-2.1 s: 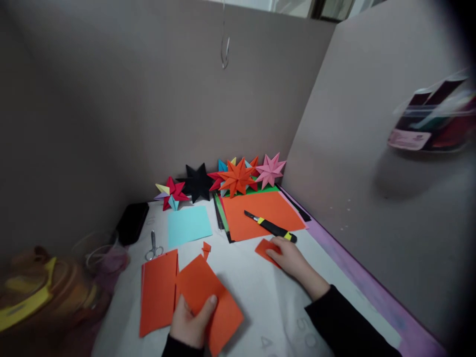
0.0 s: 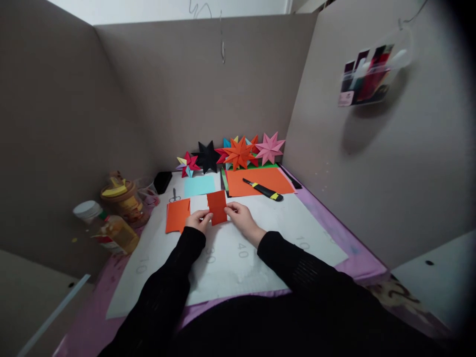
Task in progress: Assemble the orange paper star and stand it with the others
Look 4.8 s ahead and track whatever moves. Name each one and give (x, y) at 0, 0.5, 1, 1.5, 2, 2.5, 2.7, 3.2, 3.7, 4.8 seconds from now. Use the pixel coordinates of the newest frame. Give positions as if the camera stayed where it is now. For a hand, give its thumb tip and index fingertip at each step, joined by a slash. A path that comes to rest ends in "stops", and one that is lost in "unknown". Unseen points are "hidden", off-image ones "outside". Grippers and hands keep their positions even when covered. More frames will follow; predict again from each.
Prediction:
orange paper piece: (217, 207) (219, 212) (222, 218) (223, 220) (224, 223) (225, 227) (225, 227) (221, 229) (219, 220) (217, 222)
left hand: (212, 214)/(212, 213) (214, 213)/(214, 217) (216, 217)/(215, 219) (216, 218)/(216, 217) (215, 216)/(213, 214) (214, 218)/(213, 215) (212, 219)/(213, 216) (218, 217)/(213, 214) (216, 217)/(212, 214) (217, 225)/(215, 219)
right hand: (227, 209)/(224, 210) (227, 210)/(226, 215) (224, 215)/(224, 215) (223, 216)/(220, 213) (225, 215)/(220, 210) (227, 217)/(225, 214) (231, 216)/(227, 216) (227, 217)/(225, 220) (223, 216)/(222, 215) (225, 217)/(219, 216)

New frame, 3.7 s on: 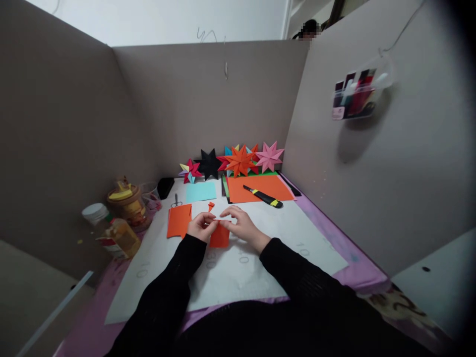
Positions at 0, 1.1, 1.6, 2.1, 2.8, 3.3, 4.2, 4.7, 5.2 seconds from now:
black and yellow utility knife: (264, 197) (264, 197) (264, 197) (264, 197) (264, 197) (264, 197) (264, 197) (263, 196) (245, 200)
orange paper piece: (220, 224) (218, 227) (219, 215) (222, 215) (221, 213) (218, 210) (229, 206) (216, 218) (215, 221)
left hand: (218, 221)/(214, 218) (218, 229)/(216, 224) (220, 221)/(216, 226) (226, 227)/(223, 229) (227, 225)/(224, 228) (222, 221)/(219, 229) (218, 221)/(217, 224) (215, 220)/(210, 228) (214, 223)/(209, 229)
right hand: (225, 220)/(223, 219) (226, 222)/(221, 221) (228, 213)/(227, 214) (227, 215)/(228, 220) (229, 213)/(229, 219) (222, 220)/(223, 224) (229, 214)/(231, 219) (248, 201)/(249, 196) (255, 200)/(252, 197)

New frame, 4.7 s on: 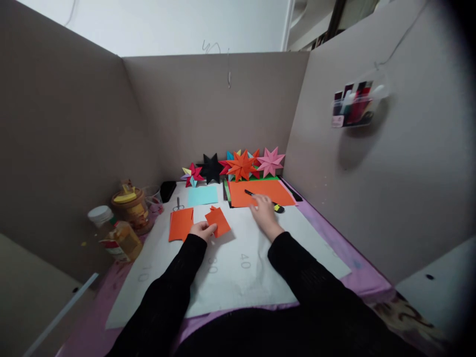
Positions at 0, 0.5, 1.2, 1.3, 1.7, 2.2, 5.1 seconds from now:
black and yellow utility knife: (266, 201) (247, 204) (242, 219) (240, 219) (240, 219) (242, 218) (237, 233)
orange paper piece: (218, 222) (217, 225) (211, 231) stops
left hand: (217, 224)/(212, 233) (216, 227)/(211, 234) (210, 232)/(203, 222) (210, 232)/(202, 221) (212, 231)/(204, 221) (213, 230)/(204, 220) (209, 230)/(211, 223)
right hand: (250, 206)/(251, 201) (257, 205)/(253, 202) (245, 223)/(241, 214) (242, 223)/(237, 214) (239, 221)/(234, 214) (242, 220)/(237, 214) (238, 236)/(230, 229)

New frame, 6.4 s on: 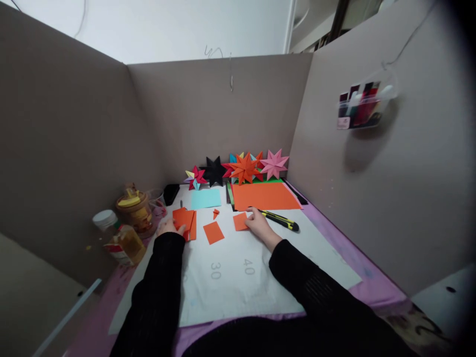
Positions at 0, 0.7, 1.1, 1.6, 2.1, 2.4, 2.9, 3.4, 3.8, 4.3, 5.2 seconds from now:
orange paper piece: (241, 221) (240, 224) (241, 223) (240, 223) (238, 220) (236, 218) (225, 225) (226, 226) (225, 226) (227, 226) hidden
orange paper rectangle: (181, 222) (167, 213) (179, 216) (195, 221) (214, 220) (214, 222) (222, 222) (221, 221) (223, 223) stops
left hand: (185, 225)/(177, 223) (169, 224)/(164, 217) unknown
right hand: (248, 221)/(246, 212) (249, 224)/(246, 213) (249, 224)/(245, 214) (249, 224)/(244, 215) (245, 222)/(244, 214) (240, 219)/(242, 220) (233, 227)/(237, 229) (235, 226)/(238, 227) (234, 227)/(238, 229) (234, 228)/(231, 224) (234, 229)/(228, 221)

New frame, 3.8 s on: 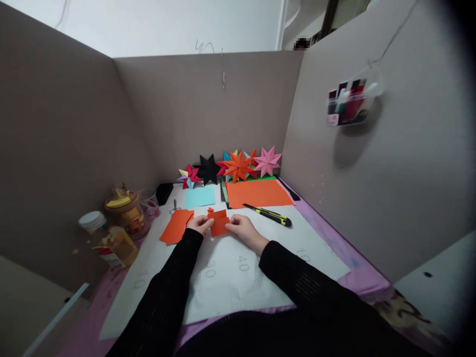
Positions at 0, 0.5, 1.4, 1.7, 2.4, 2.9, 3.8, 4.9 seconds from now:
orange paper rectangle: (217, 221) (220, 221) (219, 224) (220, 224) (220, 226) (218, 222) (222, 227) (225, 230)
left hand: (215, 219)/(212, 223) (215, 227)/(214, 223) (214, 229)/(214, 229) (215, 229)/(214, 232) (215, 230)/(213, 234) (217, 229)/(212, 235) (218, 228)/(214, 233) (219, 225)/(219, 222)
right hand: (228, 225)/(232, 227) (228, 226)/(225, 222) (228, 227)/(222, 219) (228, 227)/(221, 223) (229, 228)/(222, 227) (227, 224)/(227, 225) (228, 224)/(228, 225) (228, 225)/(226, 221)

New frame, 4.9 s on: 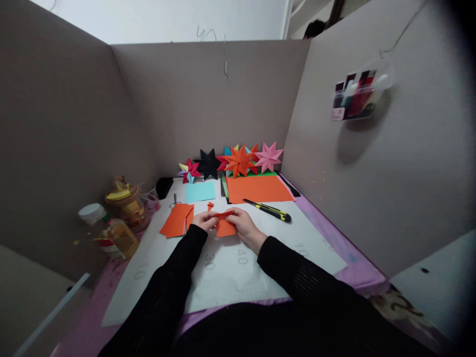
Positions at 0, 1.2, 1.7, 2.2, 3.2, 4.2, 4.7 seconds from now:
orange paper rectangle: (225, 224) (219, 222) (220, 223) (222, 223) (219, 227) (208, 220) (223, 220)
left hand: (219, 219)/(219, 216) (217, 216)/(213, 216) (221, 219)/(219, 218) (222, 220)/(220, 223) (219, 218)/(217, 221) (206, 211)/(205, 214) (216, 214)/(214, 215)
right hand: (227, 219)/(226, 215) (236, 212)/(234, 217) (227, 217)/(226, 219) (226, 215)/(226, 220) (224, 218)/(224, 222) (231, 210)/(229, 213) (226, 212)/(230, 219)

